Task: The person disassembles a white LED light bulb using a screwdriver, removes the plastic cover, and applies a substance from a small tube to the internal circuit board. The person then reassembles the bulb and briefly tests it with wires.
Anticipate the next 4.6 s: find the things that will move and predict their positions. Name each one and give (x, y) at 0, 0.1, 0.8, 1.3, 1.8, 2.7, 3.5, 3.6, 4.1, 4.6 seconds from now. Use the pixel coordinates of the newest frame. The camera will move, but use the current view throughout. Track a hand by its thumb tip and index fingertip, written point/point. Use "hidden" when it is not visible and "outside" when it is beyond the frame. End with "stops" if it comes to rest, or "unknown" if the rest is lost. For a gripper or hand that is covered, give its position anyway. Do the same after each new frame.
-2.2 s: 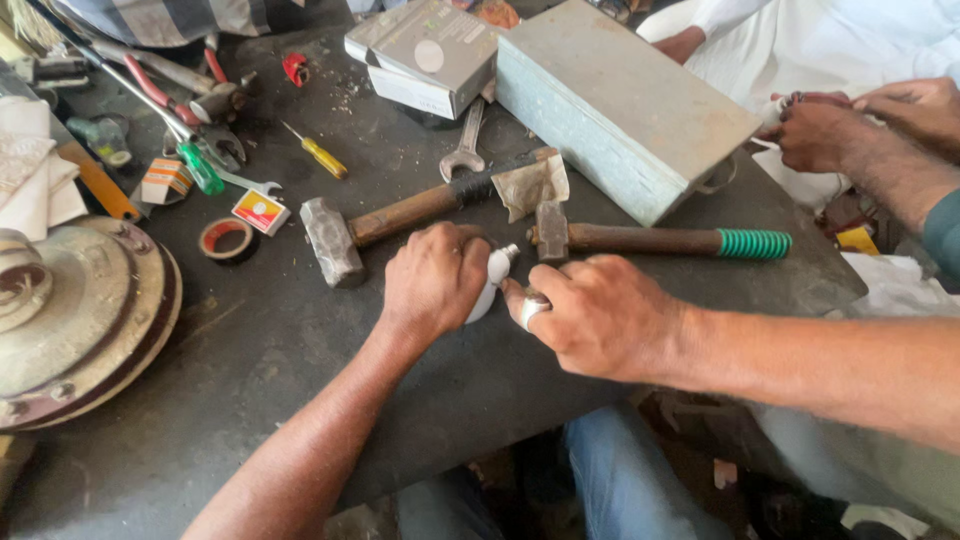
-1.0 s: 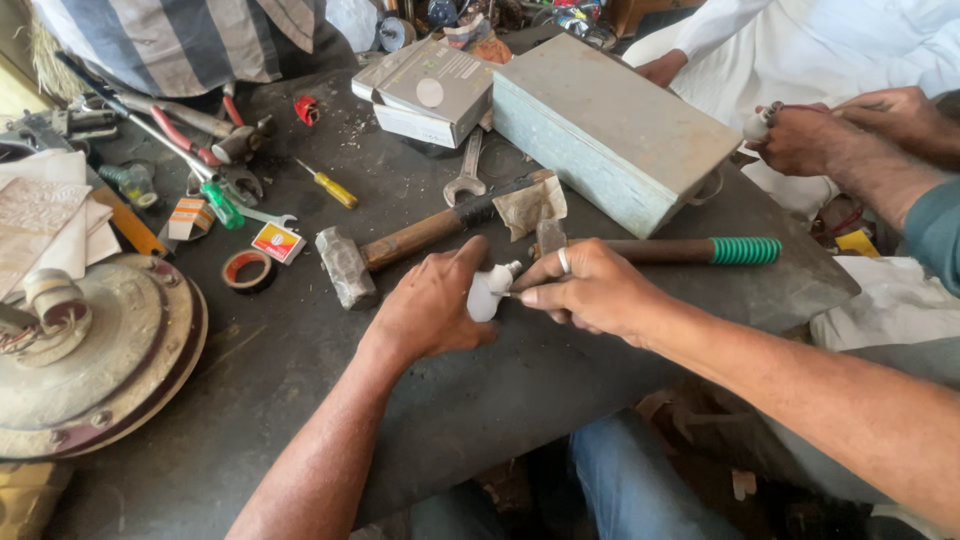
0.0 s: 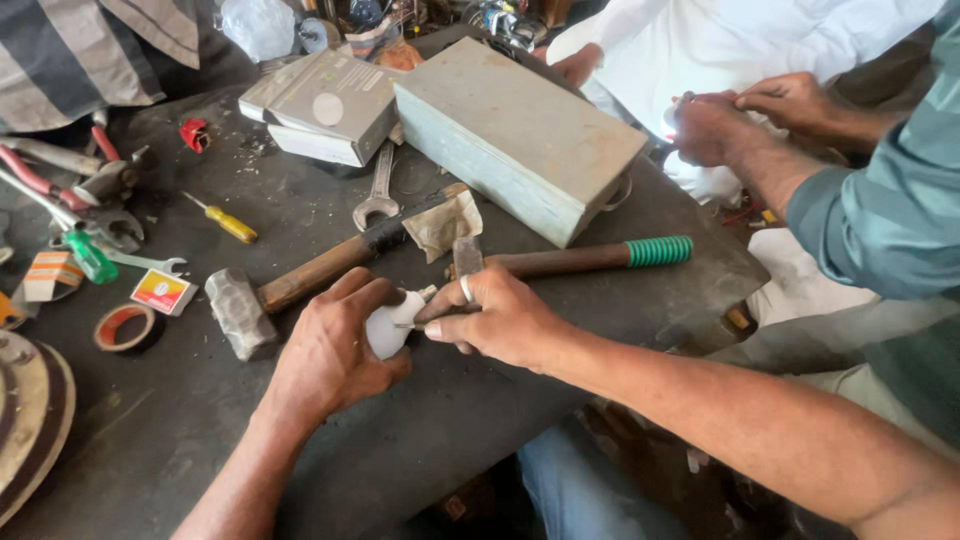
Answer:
white LED bulb body with metal base: (411, 306) (406, 308) (403, 314) (412, 305) (413, 300) (399, 305) (400, 342) (402, 343) (428, 352) (428, 352)
white plastic bulb dome cover: (386, 332) (380, 335) (391, 333) (388, 335) (400, 326) (357, 310) (342, 347) (339, 349) (362, 358) (362, 358)
tester screwdriver with red cap: (413, 326) (410, 329) (432, 347) hidden hidden (532, 327) (570, 337) (563, 330) (559, 414) (578, 408)
left hand: (399, 360)/(395, 301) (398, 360)/(396, 299) (402, 354)/(393, 306) (398, 352)/(406, 292) (409, 346)/(407, 283) (373, 347)/(379, 280) (392, 375)/(380, 279) (394, 380)/(380, 284) outside/(234, 518) outside/(230, 529)
right hand: (430, 331)/(418, 320) (435, 327)/(423, 328) (443, 364)/(409, 334) (411, 344)/(393, 319) (422, 343)/(415, 323) (537, 346)/(533, 317) (628, 323)/(627, 310) (639, 332)/(632, 305) (592, 431)/(571, 408) (593, 423)/(579, 396)

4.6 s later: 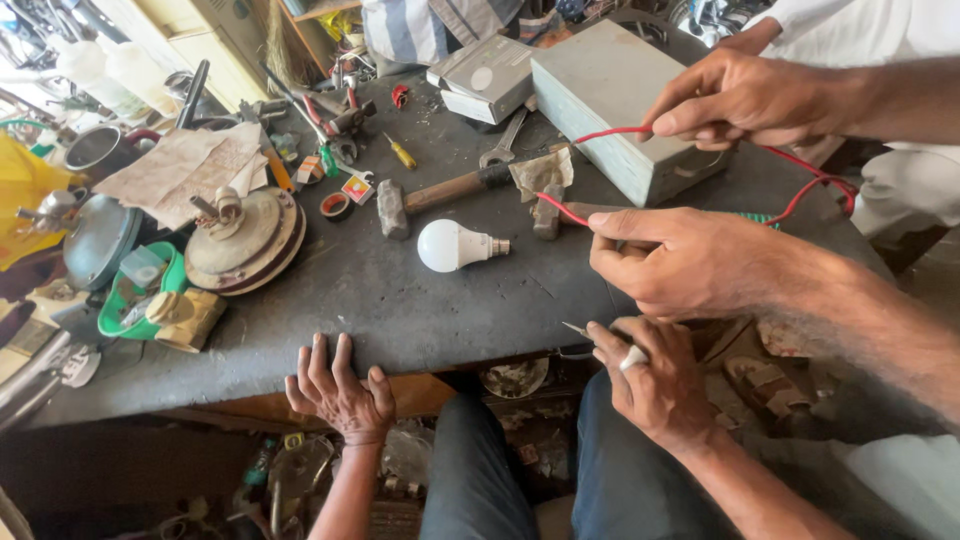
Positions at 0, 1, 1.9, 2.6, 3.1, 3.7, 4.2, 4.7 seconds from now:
white LED bulb body with metal base: (475, 247) (460, 229) (469, 223) (467, 224) (471, 223) (467, 222) (457, 221) (431, 135)
white plastic bulb dome cover: (438, 246) (465, 256) (470, 255) (469, 256) (472, 253) (471, 254) (462, 254) (451, 179)
tester screwdriver with red cap: (591, 336) (600, 339) (610, 333) (610, 332) (616, 331) (621, 332) (600, 277) (590, 291)
left hand: (371, 361)/(340, 334) (476, 265)/(441, 236) (483, 271)/(442, 233) (481, 271)/(440, 234) (482, 272)/(440, 234) (481, 270)/(438, 234) (478, 267)/(437, 233) (434, 191)/(442, 156)
right hand: (602, 354)/(594, 326) (600, 354)/(590, 325) (600, 351)/(591, 326) (598, 352)/(594, 327) (601, 353)/(595, 329) (604, 350)/(595, 327) (575, 292)/(586, 275) (559, 287)/(555, 266)

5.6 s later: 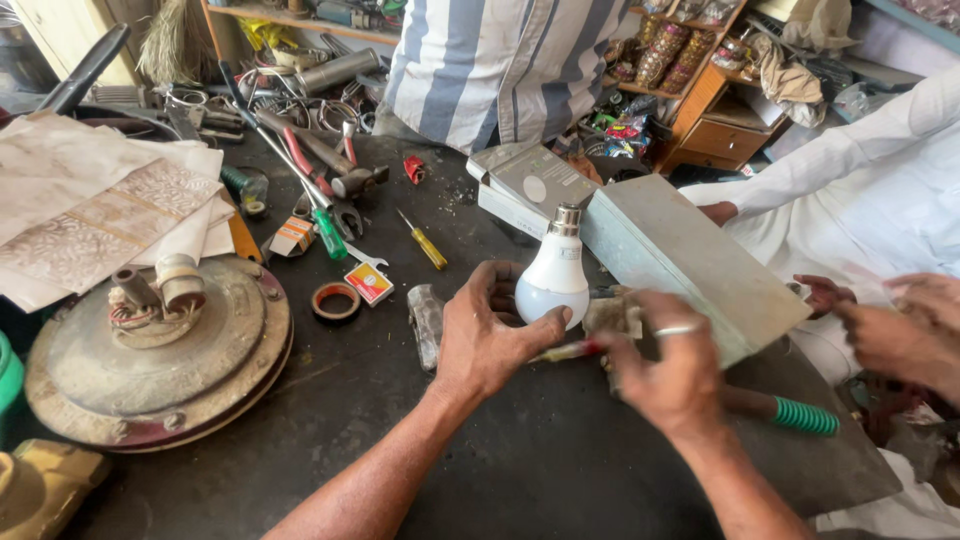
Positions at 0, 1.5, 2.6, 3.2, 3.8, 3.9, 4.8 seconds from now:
white LED bulb body with metal base: (559, 255) (537, 257) (485, 268) (478, 281) (507, 300) (524, 313) (511, 325)
white plastic bulb dome cover: (550, 301) (493, 272) (448, 235) (455, 239) (487, 256) (503, 276) (479, 293)
left hand: (560, 318)/(522, 279) (495, 273)/(480, 243) (446, 226)/(431, 211) (453, 228)/(438, 214) (500, 259)/(473, 224) (519, 275)/(493, 235) (521, 289)/(497, 268)
right hand: (605, 327)/(627, 310) (580, 241)/(576, 227) (518, 302)/(515, 258) (500, 317)/(493, 262) (487, 332)/(487, 257) (485, 329)/(492, 260) (488, 348)/(492, 276)

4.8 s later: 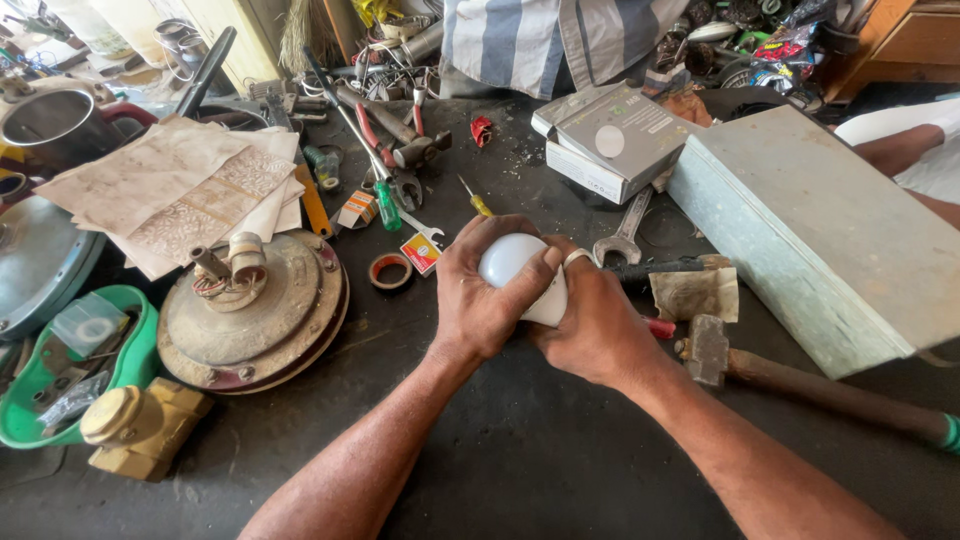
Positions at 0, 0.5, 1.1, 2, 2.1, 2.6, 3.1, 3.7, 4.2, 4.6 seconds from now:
white LED bulb body with metal base: (550, 301) (580, 280) (584, 279) (632, 244) (627, 233) (663, 200) (660, 201) (655, 203) (650, 206) (646, 208)
white plastic bulb dome cover: (514, 266) (553, 279) (552, 286) (463, 232) (423, 208) (558, 181) (465, 215) (449, 289) (441, 316) (441, 316)
left hand: (553, 263)/(535, 237) (585, 320)/(567, 227) (598, 317)/(566, 236) (446, 197)/(488, 196) (396, 172)/(453, 171) (464, 202)/(496, 169) (454, 259)/(422, 205) (455, 321)/(435, 235) (450, 307)/(442, 242) (459, 276)/(443, 237)
right hand: (527, 325)/(535, 245) (565, 284)/(580, 234) (556, 290)/(578, 261) (579, 263)/(596, 245) (583, 254)/(603, 233) (704, 183)/(647, 184) (706, 172)/(642, 179) (702, 175)/(633, 181) (699, 177)/(631, 183) (688, 180)/(627, 185)

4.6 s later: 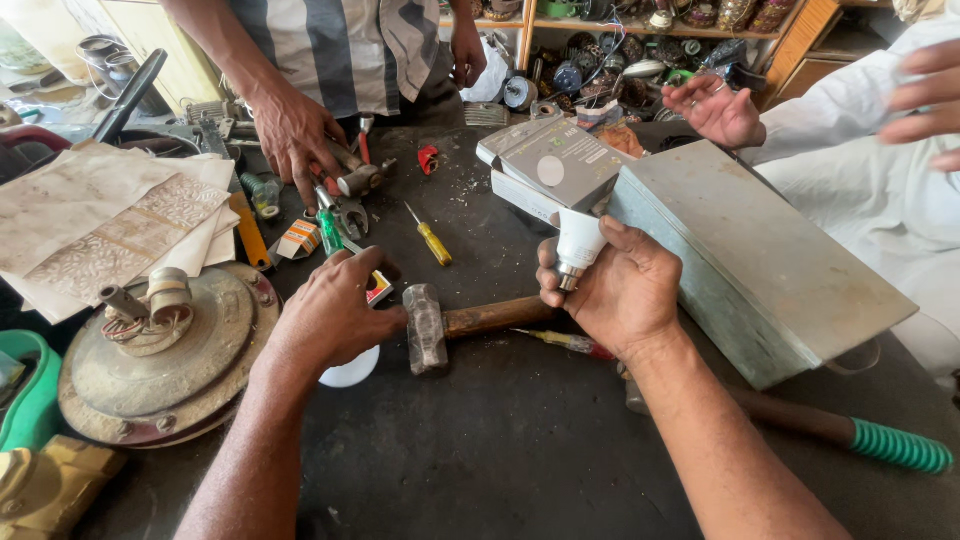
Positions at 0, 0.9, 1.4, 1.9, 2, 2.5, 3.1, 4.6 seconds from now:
white LED bulb body with metal base: (579, 245) (459, 297) (489, 265) (540, 340) (551, 373) (517, 299) (538, 278) (527, 286)
left hand: (402, 314)/(386, 274) (484, 309)/(464, 254) (515, 303)/(475, 237) (529, 375)/(542, 294) (540, 402)/(555, 335) (525, 332)/(490, 258) (526, 313)/(515, 253) (516, 282)/(511, 270)
right hand: (614, 220)/(562, 223) (500, 262)/(451, 305) (540, 268)/(501, 273) (631, 253)/(584, 234) (614, 256)/(573, 251) (558, 320)/(520, 254) (574, 299)/(545, 236) (560, 305)/(523, 251)

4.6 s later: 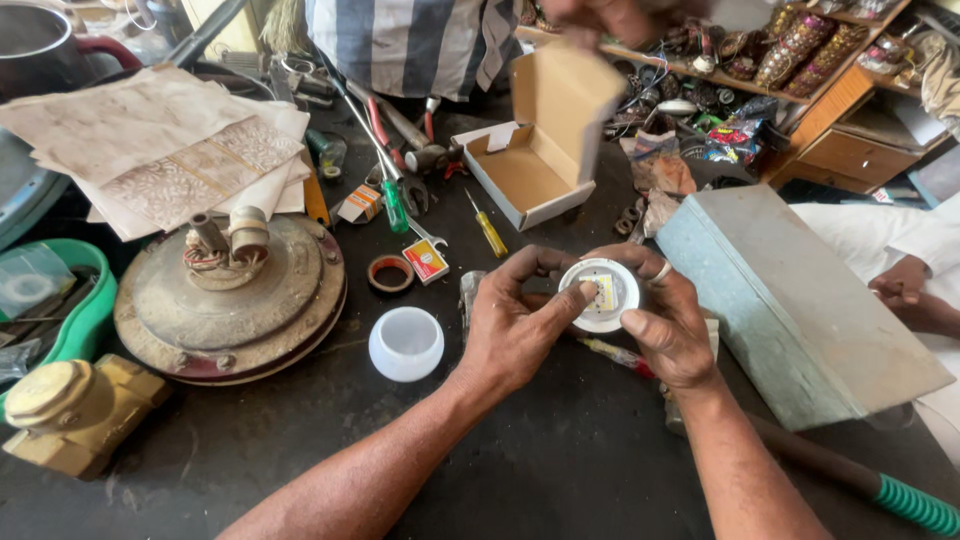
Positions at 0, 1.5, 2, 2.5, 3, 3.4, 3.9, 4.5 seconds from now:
white LED bulb body with metal base: (598, 294) (593, 294) (590, 293) (598, 279) (599, 281) (586, 273) (579, 279) (592, 296)
left hand: (591, 288)/(581, 275) (580, 304)/(572, 266) (583, 296)/(575, 268) (586, 321)/(575, 253) (595, 328)/(579, 243) (598, 324)/(575, 233) (594, 319)/(578, 230) (605, 326)/(588, 253)
right hand: (634, 318)/(597, 259) (624, 322)/(593, 263) (616, 320)/(592, 261) (635, 306)/(612, 248) (632, 310)/(610, 250) (641, 289)/(619, 248) (632, 293)/(616, 264) (587, 316)/(584, 289)

